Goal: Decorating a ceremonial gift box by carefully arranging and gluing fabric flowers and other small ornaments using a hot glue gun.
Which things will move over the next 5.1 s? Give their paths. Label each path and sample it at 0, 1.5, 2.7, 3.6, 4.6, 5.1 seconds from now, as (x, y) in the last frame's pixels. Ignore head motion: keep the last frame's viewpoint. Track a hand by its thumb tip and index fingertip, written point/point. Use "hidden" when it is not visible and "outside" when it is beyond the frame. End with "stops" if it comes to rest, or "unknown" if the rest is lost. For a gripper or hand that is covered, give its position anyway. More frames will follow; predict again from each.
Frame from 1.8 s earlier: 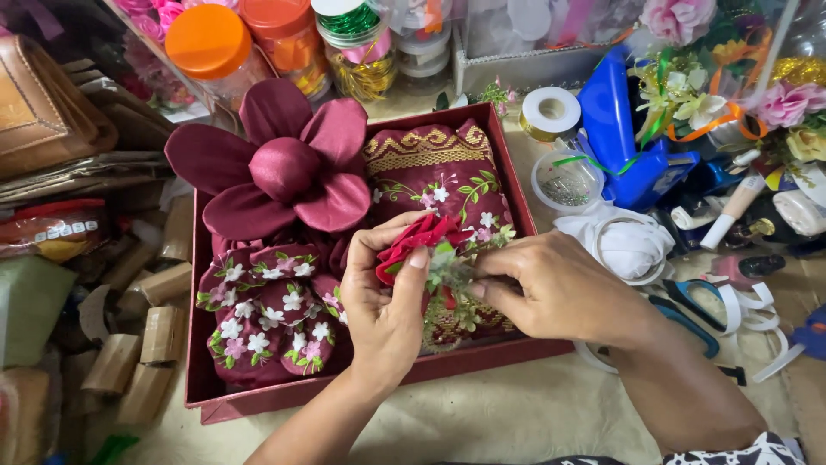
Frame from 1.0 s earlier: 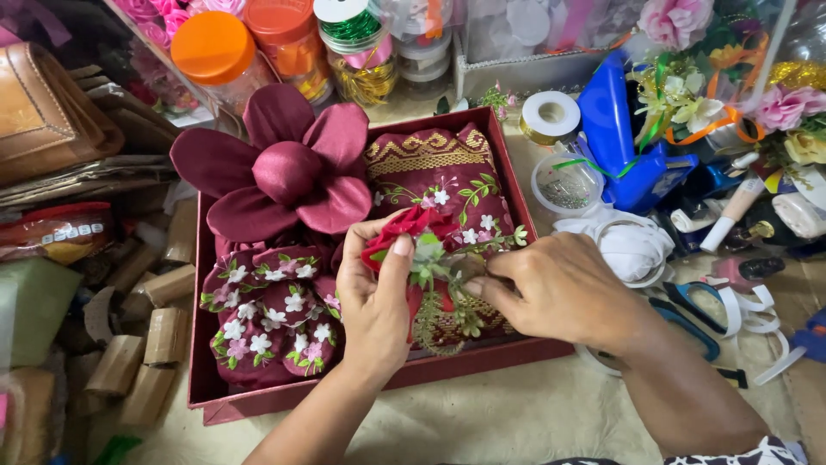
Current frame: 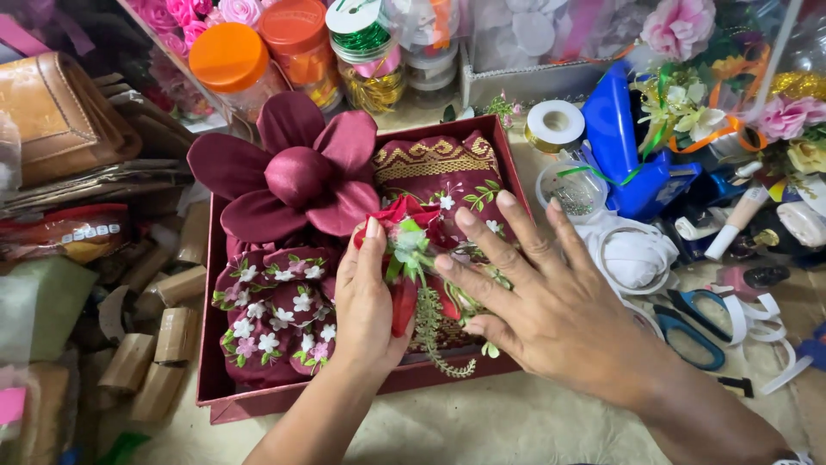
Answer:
red fabric rose spray with cream bud and greenery: (413, 252) (440, 267) (463, 276) (478, 294) (569, 261) (582, 285)
blue hot glue gun: (816, 349) (816, 349) (816, 349) (816, 349) outside outside
left hand: (374, 222)/(393, 232) (415, 231)/(424, 248) (455, 271)/(453, 235) (469, 288)/(463, 264) (549, 262)/(555, 239) (563, 284)/(572, 261)
right hand: (468, 321)/(438, 258) (476, 311)/(445, 248) (644, 279)/(646, 191) (657, 359)/(656, 322) outside outside

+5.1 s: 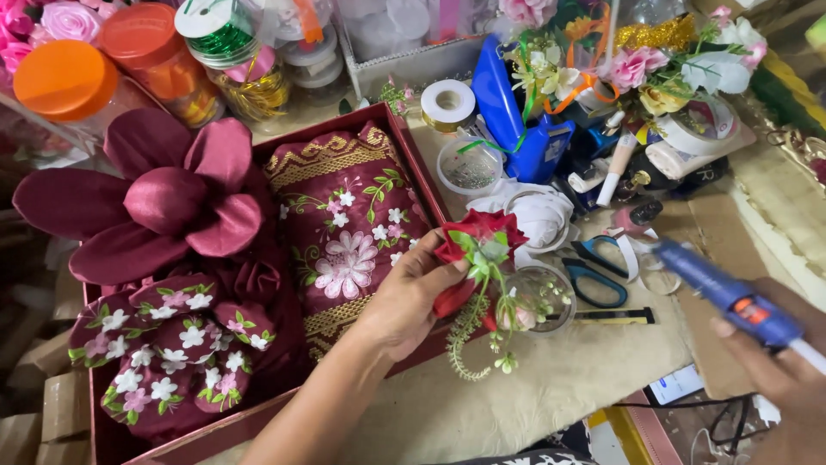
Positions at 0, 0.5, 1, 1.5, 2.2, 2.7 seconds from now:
red fabric rose spray with cream bud and greenery: (484, 261) (493, 269) (484, 261) (486, 262) (479, 251) (450, 239)
blue hot glue gun: (733, 297) (613, 307) (578, 284) (579, 276) (592, 273) (715, 247)
left hand: (467, 264)/(472, 239) (477, 269)/(478, 237) (467, 261)/(466, 229) (469, 261)/(470, 230) (463, 257)/(465, 235) (435, 245)/(437, 224)
right hand: (723, 317)/(731, 293) (618, 334)/(605, 295) (588, 310)/(583, 278) (590, 305)/(591, 275) (604, 305)/(599, 265) (695, 288)/(689, 276)

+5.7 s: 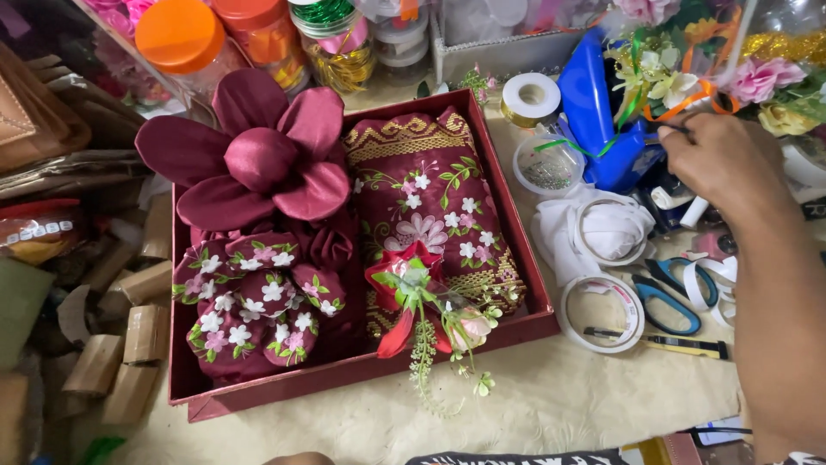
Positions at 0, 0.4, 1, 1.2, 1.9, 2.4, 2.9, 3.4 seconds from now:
red fabric rose spray with cream bud and greenery: (419, 294) (419, 294) (429, 285) (429, 286) (443, 273) (425, 184) (435, 222) (427, 221)
right hand: (663, 130)/(677, 145) (550, 262)/(542, 232) (483, 336)/(462, 326) (493, 331)/(468, 322) (488, 270)/(468, 249) (488, 185)/(477, 177) (512, 293)/(486, 292) (460, 274)/(438, 228)

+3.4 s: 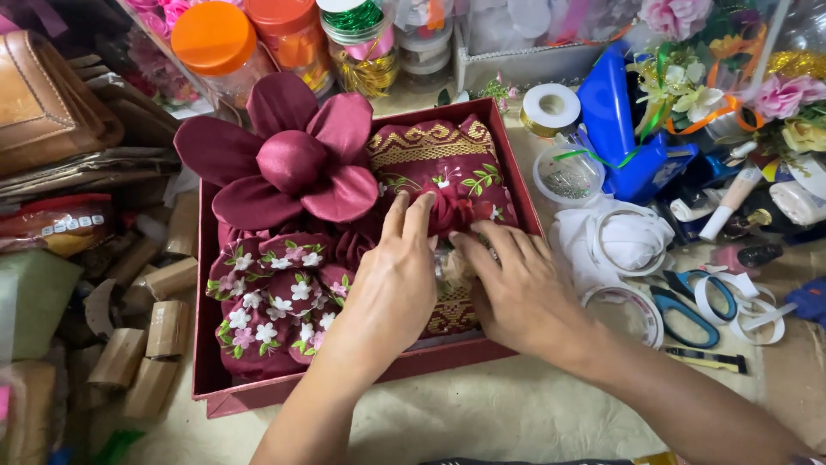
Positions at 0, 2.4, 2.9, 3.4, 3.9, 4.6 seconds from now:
red fabric rose spray with cream bud and greenery: (447, 227) (415, 200) (419, 240) (438, 231) (446, 215) (461, 229)
right hand: (478, 282)/(458, 235) (442, 212)/(412, 182) (455, 241)/(387, 246) (518, 205)/(441, 166) (474, 238)/(453, 213) (498, 222)/(466, 200)

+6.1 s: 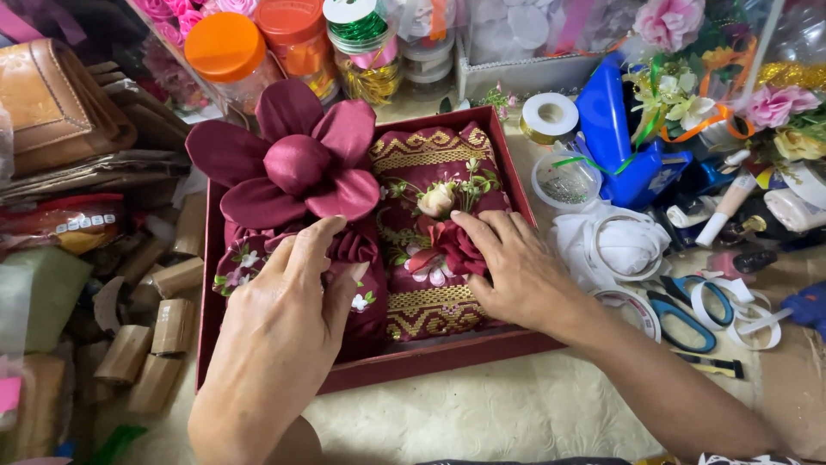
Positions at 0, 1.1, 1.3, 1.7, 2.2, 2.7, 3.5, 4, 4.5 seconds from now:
left hand: (358, 269)/(339, 219) (407, 314)/(394, 245) (405, 316)/(390, 245) (391, 308)/(375, 239) (392, 308)/(375, 237) (396, 304)/(381, 237) (396, 303)/(379, 237) (397, 302)/(380, 237) (524, 247)/(512, 226)
right hand: (475, 274)/(458, 214) (599, 189)/(590, 173) (574, 188)/(564, 176) (579, 193)/(553, 183) (577, 192)/(580, 194) (572, 174)/(578, 180) (564, 188)/(572, 192) (574, 190)/(579, 191) (570, 171)/(575, 177)

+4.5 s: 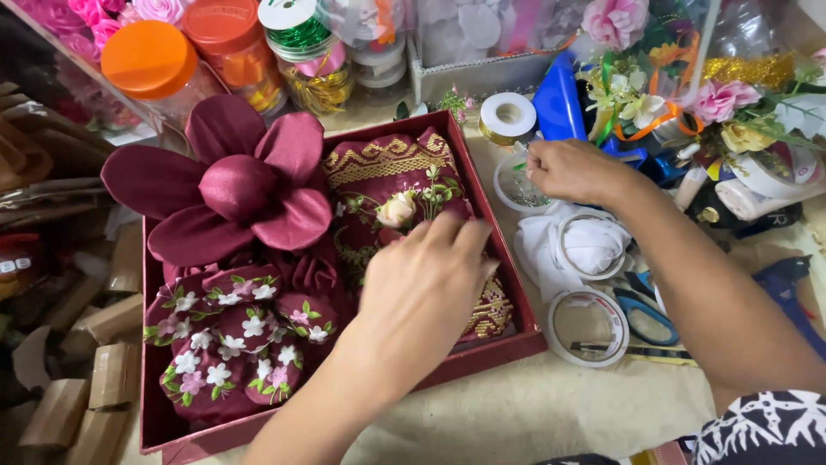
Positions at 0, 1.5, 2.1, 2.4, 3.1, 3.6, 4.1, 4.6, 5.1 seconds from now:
red fabric rose spray with cream bud and greenery: (419, 217) (419, 217) (419, 217) (419, 217) (419, 217) (419, 217) (429, 241) stops
left hand: (490, 260)/(476, 240) (536, 154)/(535, 163) (552, 160)/(544, 158) (545, 159)/(542, 159) (533, 158)/(531, 159) (483, 200)/(486, 191) (431, 297)/(447, 272) (436, 285)/(441, 265) (434, 275)/(433, 270)
right hand: (532, 172)/(538, 178) (556, 165)/(553, 166) (561, 160)/(564, 157) (571, 155)/(575, 154) (580, 162)/(586, 160) (553, 221)/(548, 222) (497, 283)/(498, 288) (495, 281)/(493, 285) (487, 279)/(490, 284)

